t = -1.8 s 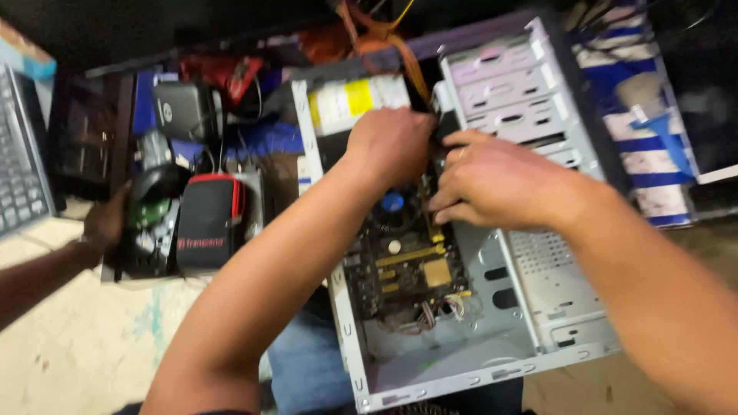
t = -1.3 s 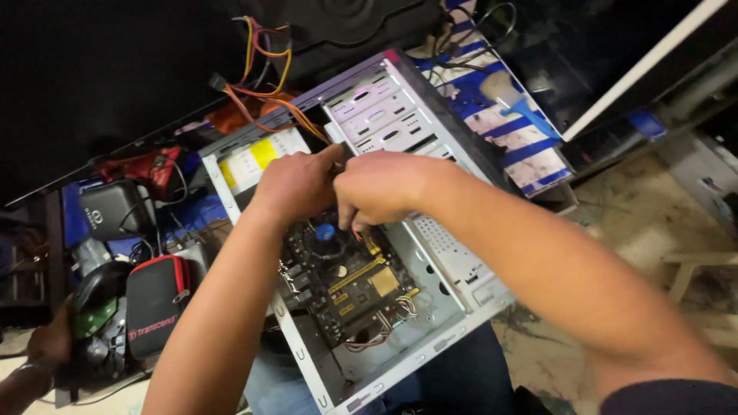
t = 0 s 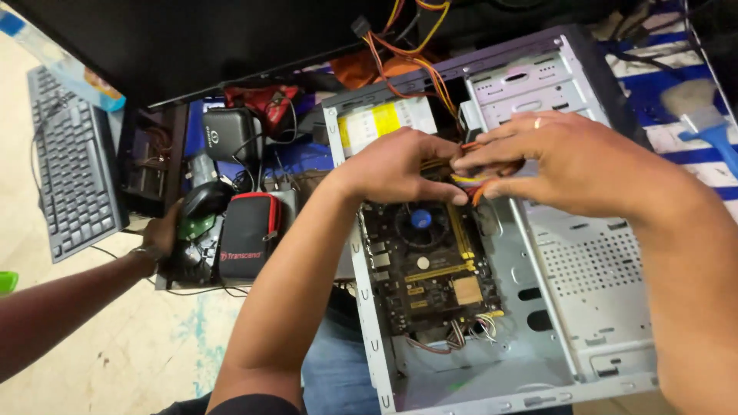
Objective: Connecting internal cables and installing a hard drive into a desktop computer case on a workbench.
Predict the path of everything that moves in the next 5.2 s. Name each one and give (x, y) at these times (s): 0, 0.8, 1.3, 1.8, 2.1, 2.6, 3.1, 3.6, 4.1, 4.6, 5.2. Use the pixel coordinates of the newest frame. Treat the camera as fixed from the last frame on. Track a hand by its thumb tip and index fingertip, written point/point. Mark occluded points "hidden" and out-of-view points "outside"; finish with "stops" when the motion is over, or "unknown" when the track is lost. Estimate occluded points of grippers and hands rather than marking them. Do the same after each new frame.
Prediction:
multicolored motherboard power cable bundle: (473, 184) (464, 181) (478, 193) (476, 205) (475, 166) (471, 163) (474, 201) (470, 168) stops
yellow and black CPU power cable: (438, 165) (440, 156) (452, 150) (453, 152) (451, 151) (452, 155) stops
left hand: (467, 204)/(448, 185) (455, 203)/(450, 160) (460, 210)/(433, 195) (455, 213)/(430, 194) (441, 208)/(431, 194) (443, 211)/(431, 197) (433, 204)/(448, 205) (438, 195)/(442, 197) (436, 194)/(445, 195) stops
right hand: (485, 195)/(455, 167) (471, 202)/(452, 175) (473, 185)/(462, 154) (494, 182)/(476, 164) (463, 230)/(463, 219) (475, 206)/(460, 199) (512, 227)/(500, 232) (499, 225)/(502, 234) (504, 222)/(503, 235) (497, 222)/(500, 236) (496, 218)/(498, 240)

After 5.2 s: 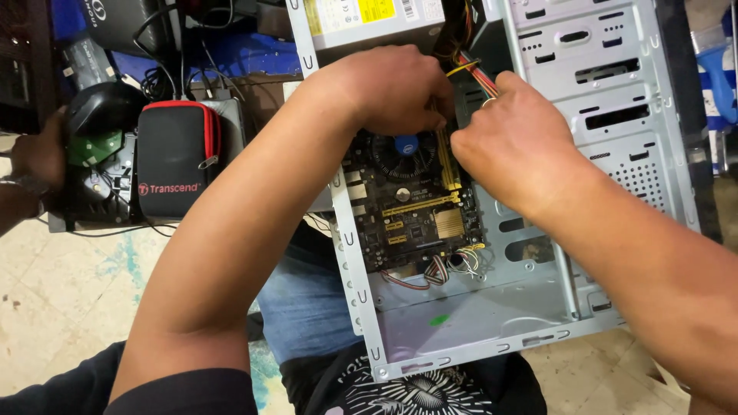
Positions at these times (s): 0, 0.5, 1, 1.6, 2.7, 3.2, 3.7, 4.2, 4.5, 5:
multicolored motherboard power cable bundle: (485, 83) (480, 82) (471, 93) (474, 86) (481, 84) stops
left hand: (435, 121)/(442, 120) (438, 122)/(446, 119) (457, 132)/(455, 120) (452, 121)/(459, 115) (435, 120)/(451, 119) (436, 121)/(452, 119) (437, 122)/(450, 118) (438, 122)/(452, 118) (437, 120)/(453, 119) (441, 128)/(445, 119)
right hand: (506, 149)/(507, 176) (489, 146)/(493, 171) (467, 141)/(468, 154) (464, 134)/(467, 150) (475, 147)/(478, 160) stops

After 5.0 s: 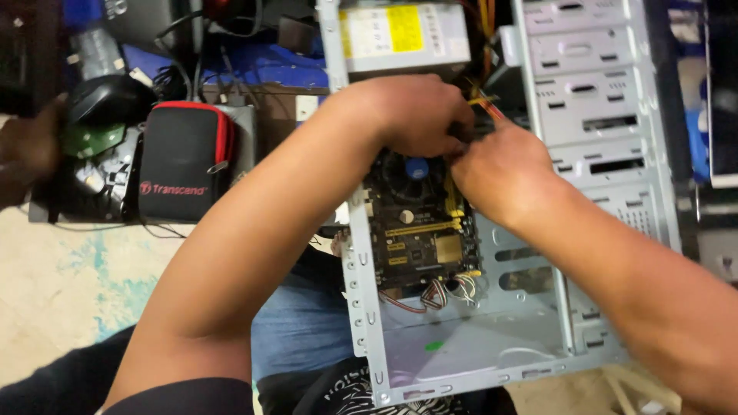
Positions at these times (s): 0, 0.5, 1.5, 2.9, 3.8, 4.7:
multicolored motherboard power cable bundle: (492, 112) (500, 126) (508, 134) (510, 184) stops
yellow and black CPU power cable: (476, 101) (481, 102) (480, 95) (486, 52) (509, 72) hidden
left hand: (454, 149)/(457, 141) (463, 148)/(452, 137) (423, 135)/(459, 131) (480, 71)/(499, 31) (511, 20)/(525, 9) (453, 26)/outside
right hand: (477, 171)/(479, 182) (477, 184)/(484, 197) (462, 175)/(455, 161) (517, 85)/(509, 39) (493, 75)/(489, 79) (435, 126)/(418, 131)

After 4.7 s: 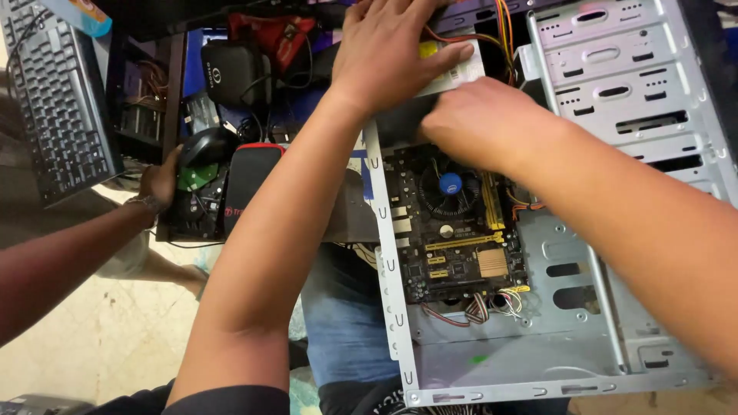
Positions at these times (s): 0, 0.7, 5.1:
right hand: (459, 140)/(446, 147) (448, 151)/(420, 150) (431, 148)/(430, 150)

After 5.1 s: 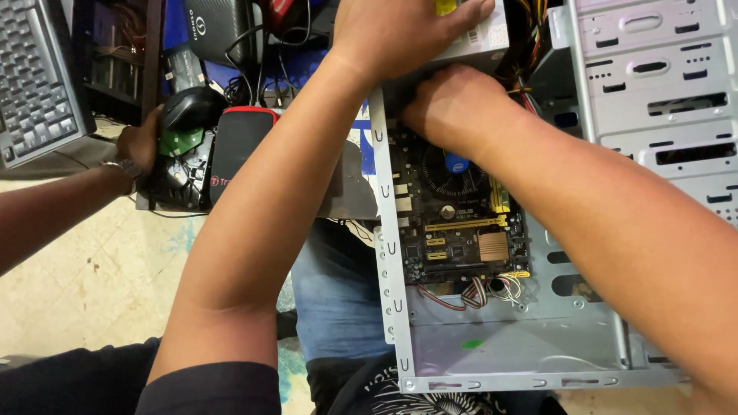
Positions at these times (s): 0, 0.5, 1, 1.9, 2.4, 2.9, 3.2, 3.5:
yellow and black CPU power cable: (515, 89) (517, 91) (504, 93) (475, 99) stops
right hand: (439, 121)/(437, 123) (436, 118)/(433, 121) (408, 119)/(411, 117) (600, 29)/outside outside outside outside outside

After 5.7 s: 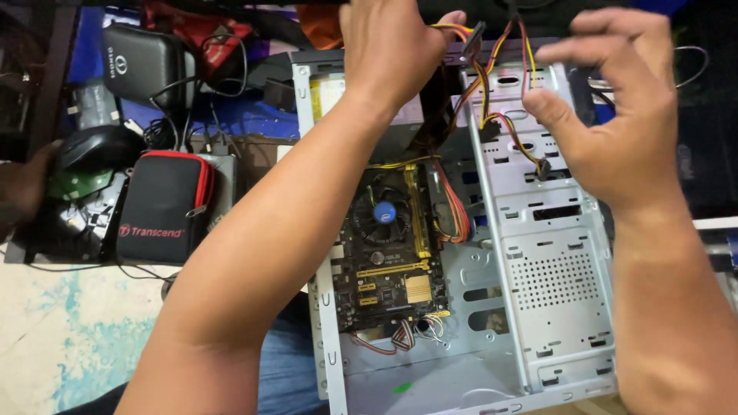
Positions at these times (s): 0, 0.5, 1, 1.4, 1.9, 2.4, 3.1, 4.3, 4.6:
multicolored motherboard power cable bundle: (457, 212) (457, 212) (457, 212) (457, 212) (441, 202) (433, 199) hidden (447, 233) (450, 230)
bunch of drive power cables with black connectors: (502, 69) (502, 59) (527, 59) (516, 59) (517, 60) (519, 59) (505, 45) (522, 67) (531, 73)
left hand: (461, 19)/outside (445, 16)/(431, 27) (494, 51)/(479, 39) (471, 122)/(477, 87) (449, 107)/(474, 90) (421, 81)/(460, 80) (426, 69)/(461, 82) (448, 83)/(469, 84) (444, 92)/(477, 98)
right hand: (525, 93)/(549, 54) (496, 141)/(492, 120) (543, 82)/(543, 53) (449, 212)/(446, 195) (457, 218)/(460, 213) (445, 219)/(439, 199) (430, 200)/(421, 165) (441, 185)/(422, 151) (439, 196)/(420, 156)

